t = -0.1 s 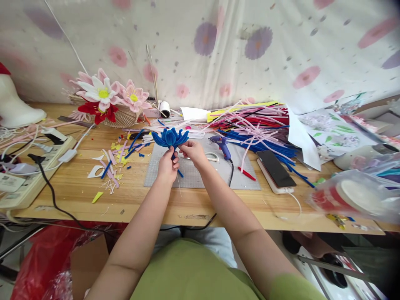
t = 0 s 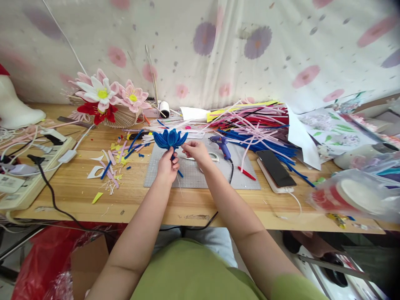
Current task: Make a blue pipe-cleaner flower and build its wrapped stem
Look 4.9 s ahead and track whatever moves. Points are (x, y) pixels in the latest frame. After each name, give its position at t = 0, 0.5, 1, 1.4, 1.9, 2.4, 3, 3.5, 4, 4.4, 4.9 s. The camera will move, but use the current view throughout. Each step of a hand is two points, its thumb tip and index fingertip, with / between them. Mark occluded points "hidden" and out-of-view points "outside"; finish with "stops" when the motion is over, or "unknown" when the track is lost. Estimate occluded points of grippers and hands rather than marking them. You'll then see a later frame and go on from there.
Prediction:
blue pipe-cleaner flower: (171, 140) (167, 143) (161, 143) (162, 143) (159, 143) (160, 143) (161, 143) stops
purple hot glue gun: (222, 144) (222, 144) (226, 136) (192, 151) (186, 152) (185, 152) (185, 151) (185, 152) (186, 152) (186, 151) (189, 151)
left hand: (174, 147)/(173, 150) (168, 150)/(172, 151) (163, 150)/(169, 150) (162, 150)/(168, 150) (161, 150)/(165, 151) (162, 150)/(166, 150) (163, 150)/(165, 153) (163, 151)/(166, 153) (163, 150)/(165, 154) (163, 150)/(166, 153) (165, 150)/(169, 151)
right hand: (182, 146)/(184, 148) (225, 150)/(234, 149) (217, 143)/(217, 144) (186, 157)/(187, 153) (182, 158)/(185, 154) (180, 157)/(184, 152) (180, 157)/(183, 152) (180, 158)/(184, 152) (180, 158)/(183, 151) (181, 157)/(183, 150) (184, 157)/(186, 153)

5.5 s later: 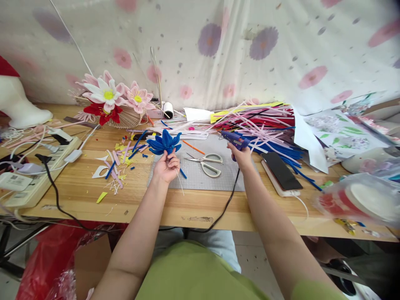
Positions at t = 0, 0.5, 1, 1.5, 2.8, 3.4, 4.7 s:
purple hot glue gun: (236, 140) (231, 147) stops
left hand: (167, 150)/(173, 147) (169, 151)/(176, 148) (172, 151)/(177, 149) (173, 151)/(177, 152) (169, 151)/(173, 158) stops
right hand: (228, 144)/(229, 147) (228, 154)/(237, 153) (180, 147)/(185, 151) (179, 149)/(184, 153) (173, 149)/(183, 150) stops

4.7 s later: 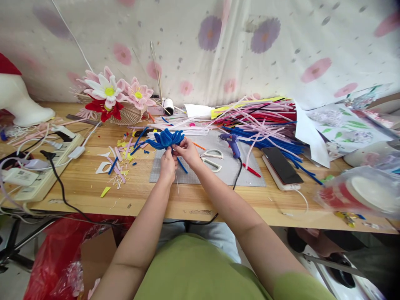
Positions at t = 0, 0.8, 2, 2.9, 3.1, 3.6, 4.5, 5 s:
blue pipe-cleaner flower: (167, 140) (163, 136) (166, 138) (168, 135) (162, 133) (167, 135) (166, 139) (176, 141)
left hand: (170, 146)/(174, 154) (163, 142)/(166, 148) (165, 144)/(170, 151) (169, 142)/(169, 148) (163, 138)/(166, 146) (166, 141)/(169, 146) (166, 145)/(168, 152) (173, 146)/(178, 155)
right hand: (171, 145)/(182, 145) (182, 143)/(187, 146) (176, 154)/(170, 146) (174, 146)/(172, 146) (176, 149)/(174, 148) (177, 148)/(178, 150) (192, 144)/(186, 151) (178, 148)/(181, 149)

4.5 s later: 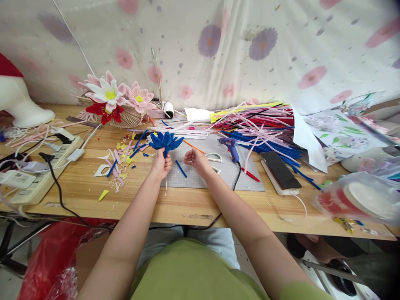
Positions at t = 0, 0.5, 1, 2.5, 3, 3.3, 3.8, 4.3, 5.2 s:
blue pipe-cleaner flower: (166, 142) (176, 145) (177, 143) (178, 142) (178, 140) (178, 137) (179, 137) (186, 135) (188, 135)
left hand: (165, 148)/(168, 155) (172, 150)/(177, 158) (176, 148)/(177, 157) (177, 151)/(177, 158) (179, 152)/(179, 155) (180, 150)/(181, 153) (183, 150)/(181, 152) (183, 153)/(184, 157) (182, 147)/(190, 150)
right hand: (191, 148)/(186, 155) (177, 151)/(180, 152) (179, 150)/(184, 150) (179, 150)/(186, 147) (179, 147)/(184, 147) (180, 143)/(186, 144) (182, 144)/(188, 145) (188, 144)/(193, 144) (189, 141)/(186, 145)

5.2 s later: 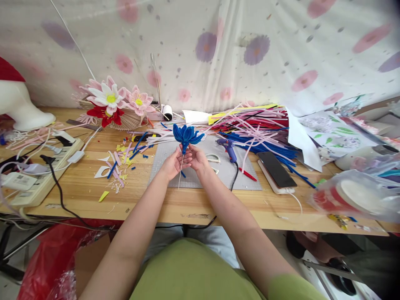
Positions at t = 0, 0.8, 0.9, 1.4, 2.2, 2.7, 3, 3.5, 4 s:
blue pipe-cleaner flower: (186, 136) (187, 130) (189, 125) (180, 149) (182, 151) (175, 156) (167, 157) (167, 157) (169, 154)
left hand: (181, 147)/(189, 151) (178, 145)/(181, 147) (172, 143)/(173, 144) (165, 142)/(167, 149) (176, 148)/(174, 146) (160, 146)/(161, 147) (161, 150)/(158, 147) (137, 147)/(141, 154) (158, 156)/(151, 154)
right hand: (187, 142)/(185, 146) (190, 139)/(193, 137) (192, 135)/(197, 129) (191, 152)/(193, 140) (190, 156)/(190, 147) (184, 158)/(185, 148) (176, 159)/(179, 149) (175, 159)/(178, 149) (177, 156)/(179, 145)

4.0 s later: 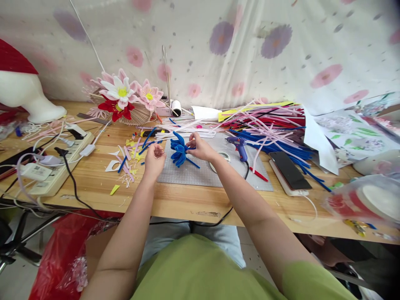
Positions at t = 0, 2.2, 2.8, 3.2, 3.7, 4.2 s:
blue pipe-cleaner flower: (179, 150) (195, 143) (186, 145) (180, 149) (173, 138) (166, 134)
left hand: (168, 152)/(162, 149) (178, 140)/(182, 140) (165, 139)/(178, 143) unknown
right hand: (187, 152)/(189, 142) (199, 146)/(197, 141) (197, 148)/(194, 138) (190, 150)/(191, 141) (184, 148)/(186, 150) (182, 146)/(182, 152)

